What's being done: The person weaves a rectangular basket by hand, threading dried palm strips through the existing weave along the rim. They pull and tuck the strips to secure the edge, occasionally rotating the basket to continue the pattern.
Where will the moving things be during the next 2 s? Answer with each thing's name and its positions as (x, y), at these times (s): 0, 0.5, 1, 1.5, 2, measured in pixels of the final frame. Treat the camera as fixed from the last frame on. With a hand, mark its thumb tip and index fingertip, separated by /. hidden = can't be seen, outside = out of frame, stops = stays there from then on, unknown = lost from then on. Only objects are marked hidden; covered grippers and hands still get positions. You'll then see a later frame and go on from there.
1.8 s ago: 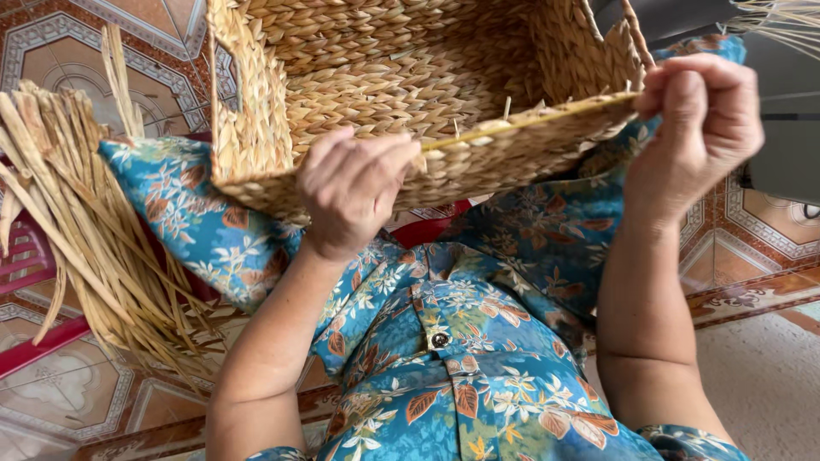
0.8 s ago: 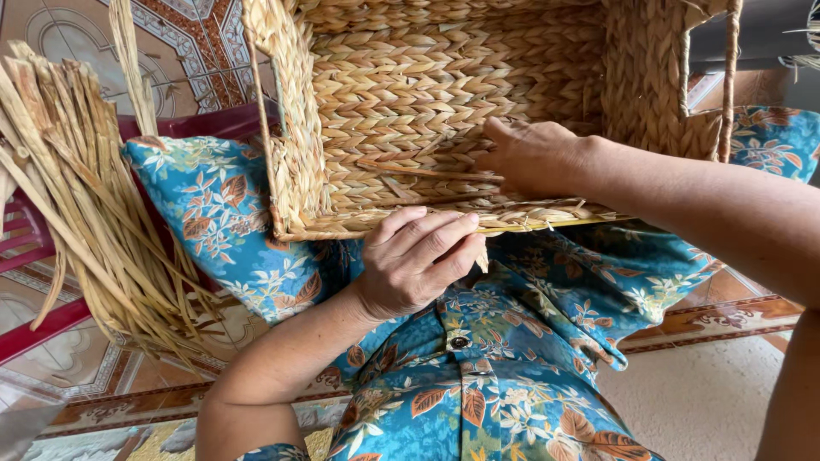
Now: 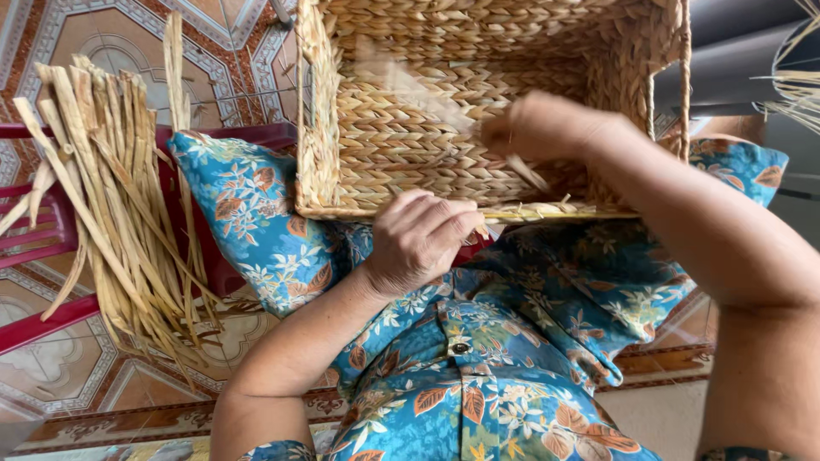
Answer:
rectangular woven basket: (487, 102) (476, 91) (473, 114) stops
dried palm strip: (455, 118) (793, 121) (560, 240) (588, 232) (606, 262)
left hand: (465, 221)/(477, 215) (441, 173)/(455, 177) (443, 170)/(449, 169) (464, 155)/(457, 144) (453, 151)/(443, 145)
right hand: (491, 148)/(482, 143) outside (604, 255)/(596, 229) (611, 218)/(607, 187) (544, 178)/(545, 169)

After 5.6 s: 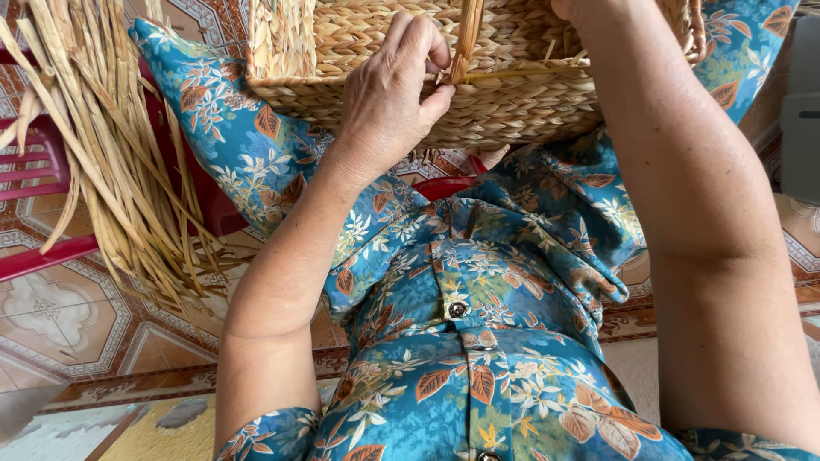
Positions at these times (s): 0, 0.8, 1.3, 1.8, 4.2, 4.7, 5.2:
dried palm strip: (470, 23) (463, 27) (459, 30) (451, 203) (464, 36) (473, 31) (480, 28)
left hand: (451, 89)/(434, 59) (452, 74)/(434, 68) (453, 68)/(433, 73) (453, 65)/(434, 68) (451, 94)/(440, 66) (454, 68)/(440, 64) (455, 67)/(444, 71)

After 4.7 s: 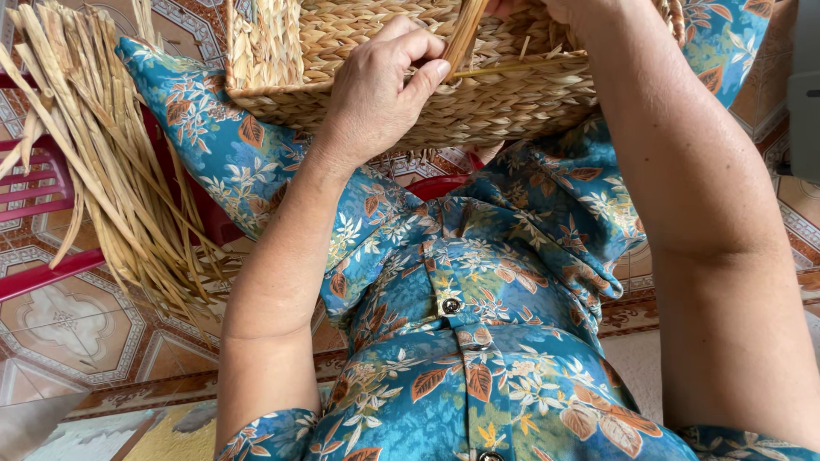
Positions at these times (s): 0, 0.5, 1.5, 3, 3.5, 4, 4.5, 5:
dried palm strip: (466, 28) (474, 24) (524, 175) (489, 18) (481, 27) (480, 26) (502, 146) (630, 89)
left hand: (448, 66)/(435, 63) (450, 65)/(439, 70) (450, 59)/(434, 53) (480, 83)/(453, 70) (475, 85)/(458, 60) (453, 73)/(435, 74) (460, 63)/(448, 74) (460, 53)/(440, 65)

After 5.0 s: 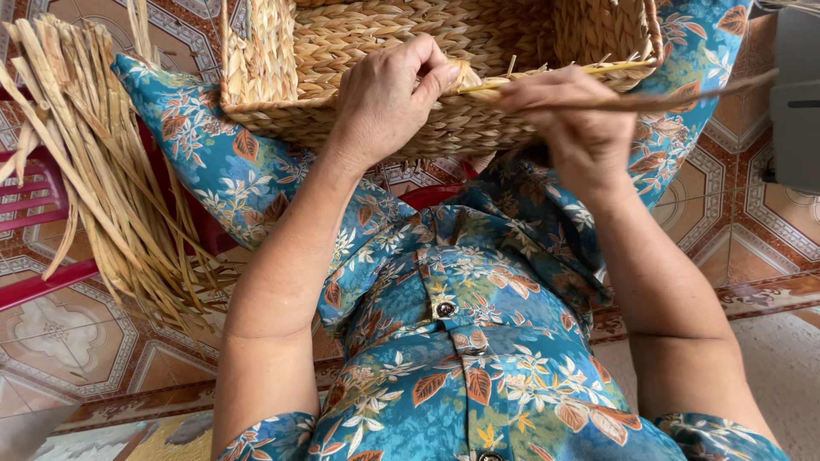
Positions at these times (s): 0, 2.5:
dried palm strip: (615, 102) (471, 37)
left hand: (453, 68)/(433, 78) (466, 78)/(454, 76)
right hand: (518, 113)/(506, 110) (526, 30)/(517, 24)

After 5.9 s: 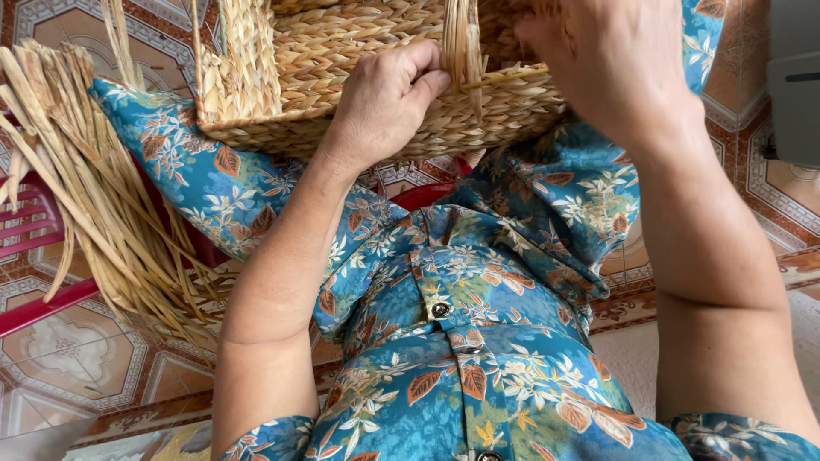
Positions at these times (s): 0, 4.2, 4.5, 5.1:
dried palm strip: (464, 38) (483, 41) (482, 79) (584, 98)
left hand: (446, 77)/(435, 81) (466, 71)/(447, 78) (467, 68)/(448, 76) (472, 65)/(457, 59)
right hand: (509, 55)/(516, 32) (526, 71)/(528, 43) (482, 136)/(480, 133) (539, 98)/(535, 98)

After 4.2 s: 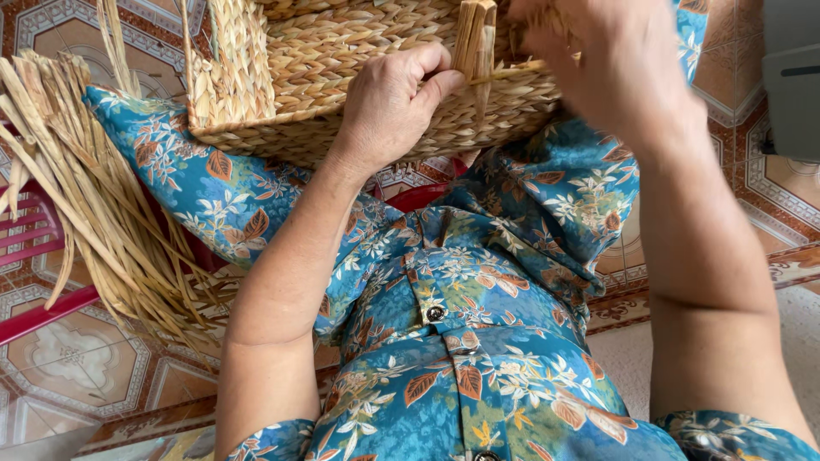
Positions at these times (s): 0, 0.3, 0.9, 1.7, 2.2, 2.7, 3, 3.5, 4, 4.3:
dried palm strip: (478, 45) (478, 82) (580, 99) (485, 25) (487, 33) (479, 39) (481, 40) (503, 111) (546, 132) (535, 133)
left hand: (462, 75)/(443, 82) (463, 72)/(444, 79) (468, 68)/(452, 63) (477, 78)/(467, 74) (481, 91)/(464, 66) (472, 100)/(454, 67) (478, 83)/(456, 78) (480, 72)/(452, 77) (479, 73)/(471, 68) (480, 82)/(479, 69)
right hand: (521, 74)/(522, 46) (479, 138)/(476, 136) (535, 100)/(531, 100) unknown

